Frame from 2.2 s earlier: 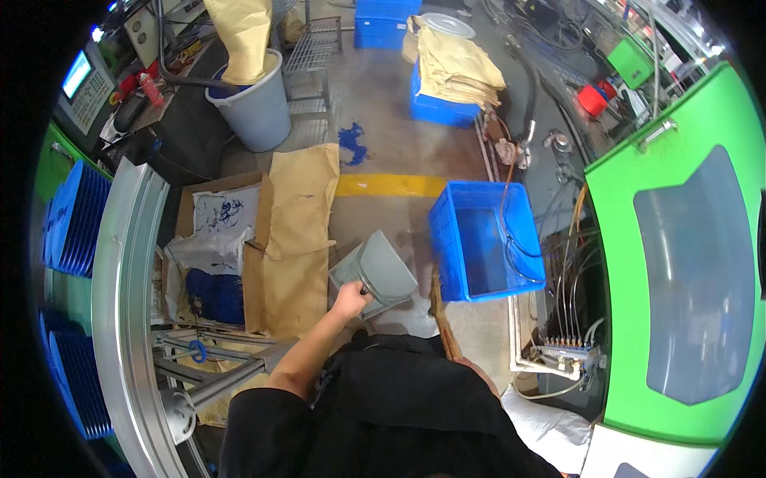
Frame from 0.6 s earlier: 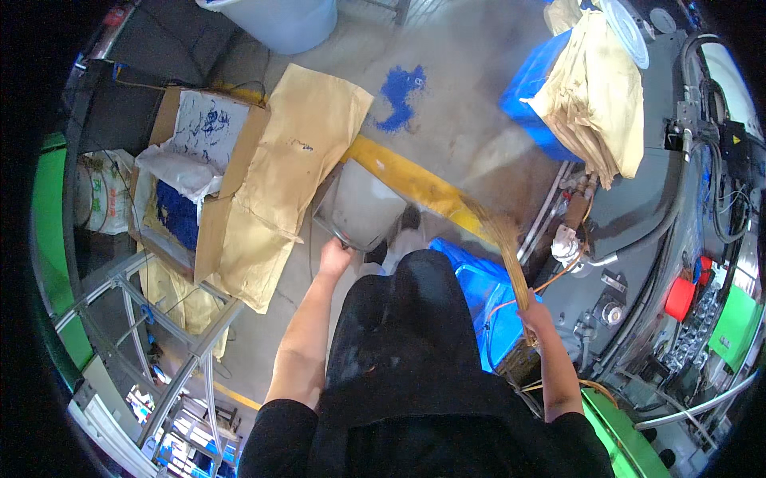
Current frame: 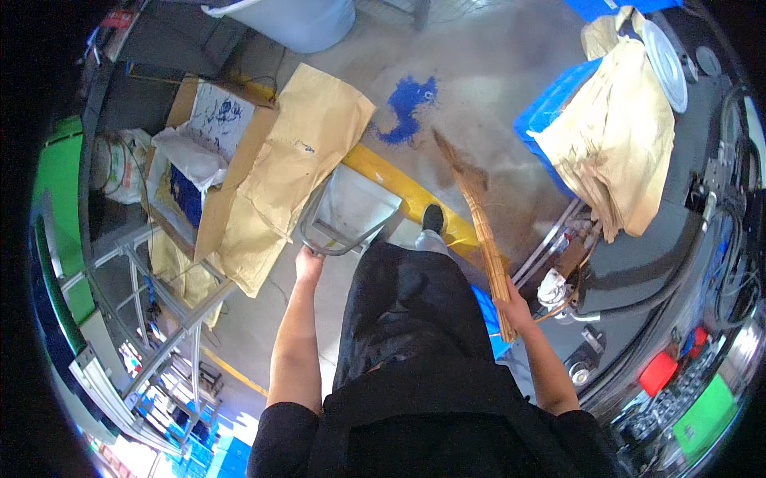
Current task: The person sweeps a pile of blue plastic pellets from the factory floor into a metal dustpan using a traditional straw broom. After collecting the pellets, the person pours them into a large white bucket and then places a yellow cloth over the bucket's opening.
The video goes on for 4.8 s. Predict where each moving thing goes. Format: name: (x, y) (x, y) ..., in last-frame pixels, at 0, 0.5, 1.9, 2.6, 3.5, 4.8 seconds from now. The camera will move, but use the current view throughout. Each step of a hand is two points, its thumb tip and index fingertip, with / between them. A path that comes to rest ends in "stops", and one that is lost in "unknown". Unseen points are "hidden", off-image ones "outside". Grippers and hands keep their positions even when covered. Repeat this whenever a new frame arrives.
metal dustpan with loop handle: (356, 207) (349, 203) (366, 169) (367, 164) (353, 169) (355, 165)
straw broom: (481, 223) (490, 221) (497, 135) (511, 151) (511, 148) (494, 129)
left hand: (323, 251)/(318, 246) (324, 255)/(319, 252) (364, 203)/(358, 206) (366, 187)/(363, 192) stops
right hand: (495, 301)/(511, 277) (499, 294)/(512, 274) (525, 193)/(530, 164) (545, 219)/(550, 189) (530, 210)/(537, 189) (501, 159)/(503, 157)

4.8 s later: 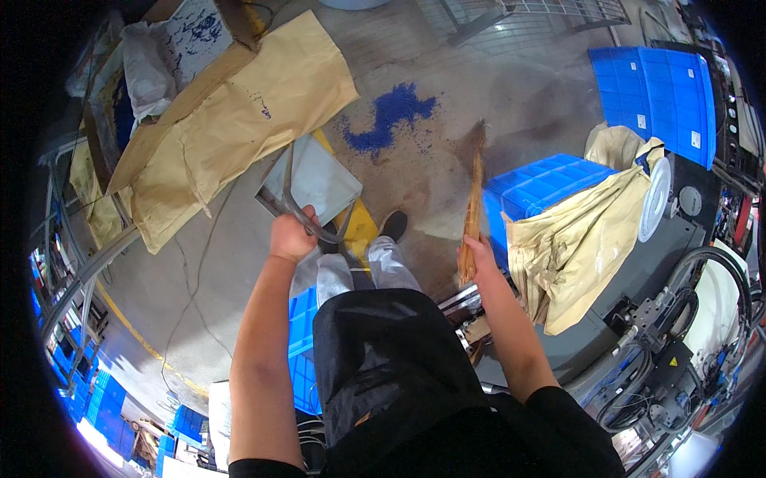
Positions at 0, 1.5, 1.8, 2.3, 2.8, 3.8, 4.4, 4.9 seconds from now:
metal dustpan with loop handle: (310, 183) (329, 173) (334, 170) (324, 171) (308, 170) (300, 170) (313, 175) (310, 184)
straw broom: (474, 201) (518, 157) (499, 132) (488, 118) (441, 127) (424, 115) (459, 138) (434, 171)
pile of blue plastic pellets: (391, 115) (391, 115) (391, 115) (391, 115) (391, 115) (391, 115) (391, 115) (371, 128)
left hand: (315, 222)/(309, 223) (302, 232)/(298, 233) (304, 236)/(299, 236) (304, 237)/(301, 235) (318, 237)/(315, 233) (325, 227)/(320, 225) (325, 220)/(318, 219) (320, 223)/(317, 220)
right hand: (465, 237)/(467, 232) (506, 175)/(507, 175) (481, 144)/(481, 144) (473, 155)/(480, 146) (440, 187)/(452, 169) (460, 175)/(458, 148) (460, 189)/(468, 171) (457, 246)/(465, 215)

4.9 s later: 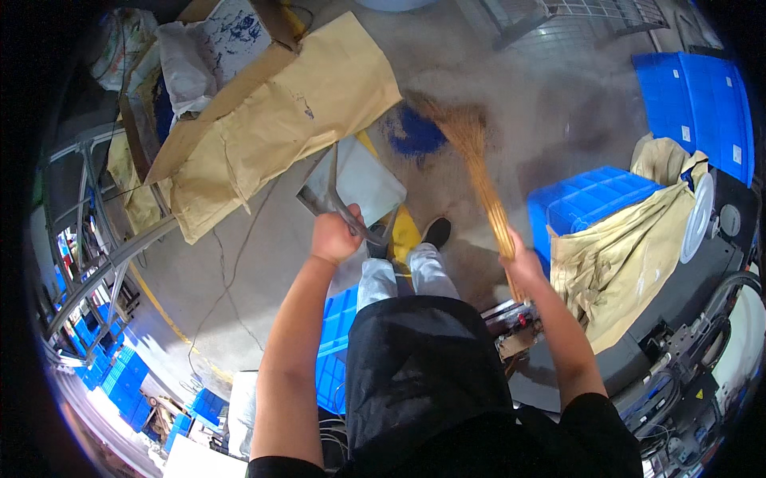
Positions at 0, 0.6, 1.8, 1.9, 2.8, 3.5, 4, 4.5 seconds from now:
straw broom: (481, 179) (459, 157) (507, 247) (504, 247) (503, 263) (497, 262) (500, 266) (491, 295)
left hand: (361, 227)/(357, 224) (356, 228)/(350, 228) (374, 212)/(368, 211) (375, 213)/(369, 211) (362, 226)/(357, 223) (378, 213)/(371, 210) (378, 205)/(372, 205) (380, 206)/(374, 202)
right hand: (501, 260)/(511, 228) (491, 218)/(487, 187) (508, 336)/(524, 307) (505, 338)/(520, 309) (488, 349)/(509, 326) (482, 335)/(503, 312) (479, 342)/(499, 321) (471, 366)/(492, 348)

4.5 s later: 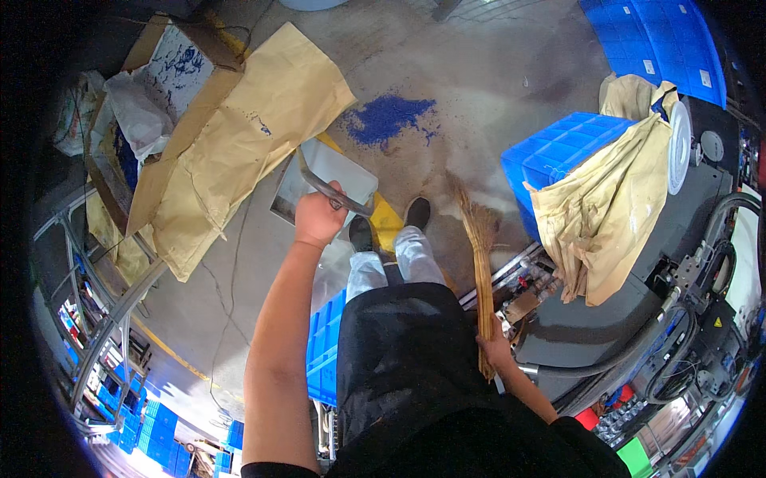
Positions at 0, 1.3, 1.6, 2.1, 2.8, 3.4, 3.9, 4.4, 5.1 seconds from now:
metal dustpan with loop handle: (323, 183) (317, 188) (317, 188) (307, 195) (330, 163) (335, 159) (323, 189) (310, 192) (310, 189)
straw broom: (482, 263) (450, 176) (462, 142) (409, 170) (442, 163) (451, 206) (445, 174) (400, 174) (426, 140)
pile of blue plastic pellets: (387, 118) (387, 118) (387, 118) (362, 126) (375, 121) (348, 147) (330, 192) (319, 192) (319, 187)
left hand: (344, 200)/(337, 198) (338, 211)/(332, 209) (335, 220)/(328, 220) (325, 238)/(316, 242) (371, 199)/(361, 198) (369, 192)/(360, 195) (324, 248)/(317, 251) (332, 251)/(325, 253) (332, 255)/(326, 252)
right hand: (479, 339)/(496, 315) (458, 229)/(465, 215) (457, 179)/(466, 170) (420, 221)/(431, 202) (457, 226)/(466, 200) (498, 281)/(500, 244) (457, 217)/(459, 206) (418, 223)/(419, 207) (475, 194)/(465, 163)

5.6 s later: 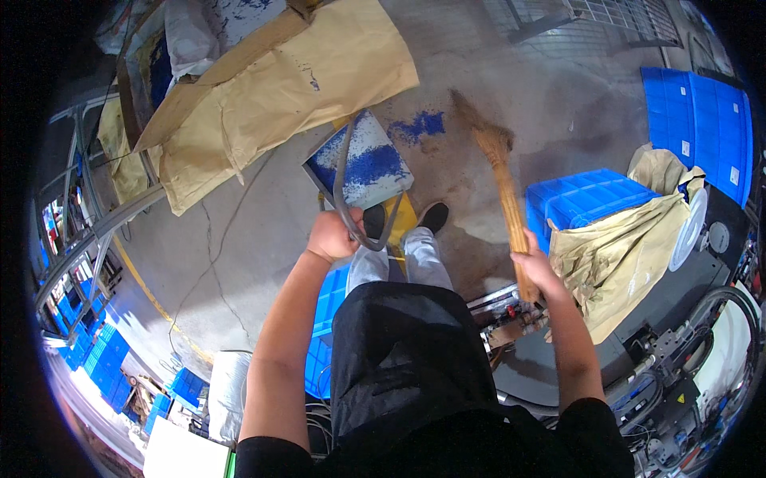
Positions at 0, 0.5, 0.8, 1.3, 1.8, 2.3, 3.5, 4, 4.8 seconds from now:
metal dustpan with loop handle: (358, 163) (352, 167) (343, 173) (330, 185) (323, 186) (321, 185) (299, 199) (290, 204) (289, 213)
straw broom: (504, 185) (429, 235) (457, 212) (438, 158) (461, 204) (401, 244) (420, 224) (392, 243) (347, 222)
pile of blue plastic pellets: (367, 165) (355, 171) (343, 178) (327, 191) (316, 193) (315, 195) (284, 211) (271, 221) (273, 224)
left hand: (360, 232)/(356, 228) (361, 232)/(358, 226) (345, 238)/(345, 233) (313, 251)/(313, 249) (316, 252)/(317, 250) (308, 260)/(306, 257) (293, 269)/(293, 267) (294, 272)/(294, 271) (282, 286)/(280, 289)
right hand: (513, 254)/(525, 229) (458, 308)/(466, 275) (483, 294)/(492, 259) (456, 219)/(460, 188) (491, 291)/(498, 257) (413, 309)/(425, 280) (445, 303)/(454, 268) (427, 318)/(432, 283) (351, 273)/(352, 263)

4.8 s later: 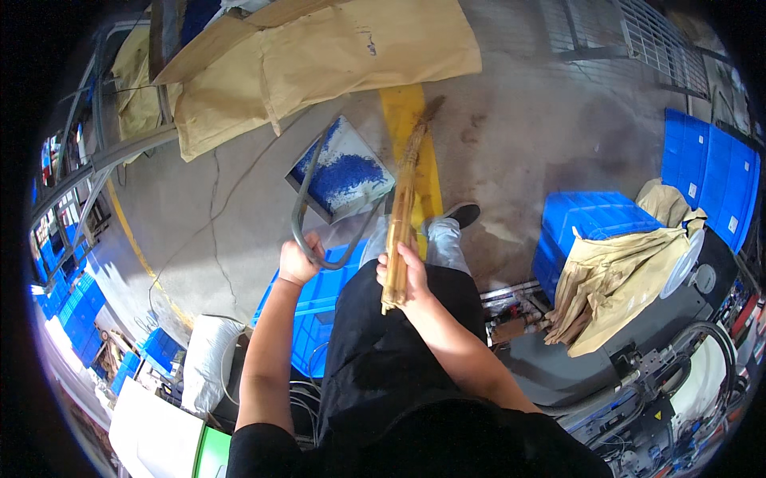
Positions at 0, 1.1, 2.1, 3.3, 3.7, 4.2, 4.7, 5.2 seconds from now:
metal dustpan with loop handle: (340, 171) (326, 176) (351, 187) (523, 253) (624, 393) (645, 418) (657, 358) (665, 313)
straw broom: (405, 191) (455, 206) (453, 251) (577, 395) (583, 413) (583, 408) (595, 392) (596, 382)
pile of blue plastic pellets: (341, 174) (330, 177) (353, 183) (521, 255) (622, 394) (642, 419) (655, 359) (668, 314)
crumpled yellow sack: (615, 281) (615, 281) (615, 281) (648, 325) (647, 342) (639, 351) (644, 354) (649, 354)
left hand: (317, 250)/(314, 253) (322, 256)/(321, 253) (308, 233)/(309, 224) (474, 235)/(466, 225) (668, 386)/(675, 372) (695, 403)/(695, 396) (695, 368)/(697, 361) (702, 341)/(702, 336)
right hand: (401, 246)/(399, 235) (455, 270)/(468, 245) (462, 321)/(475, 289) (497, 441)/(513, 426) (517, 452)/(527, 438) (516, 451)/(523, 437) (529, 450)/(530, 434) (558, 448)/(544, 432)

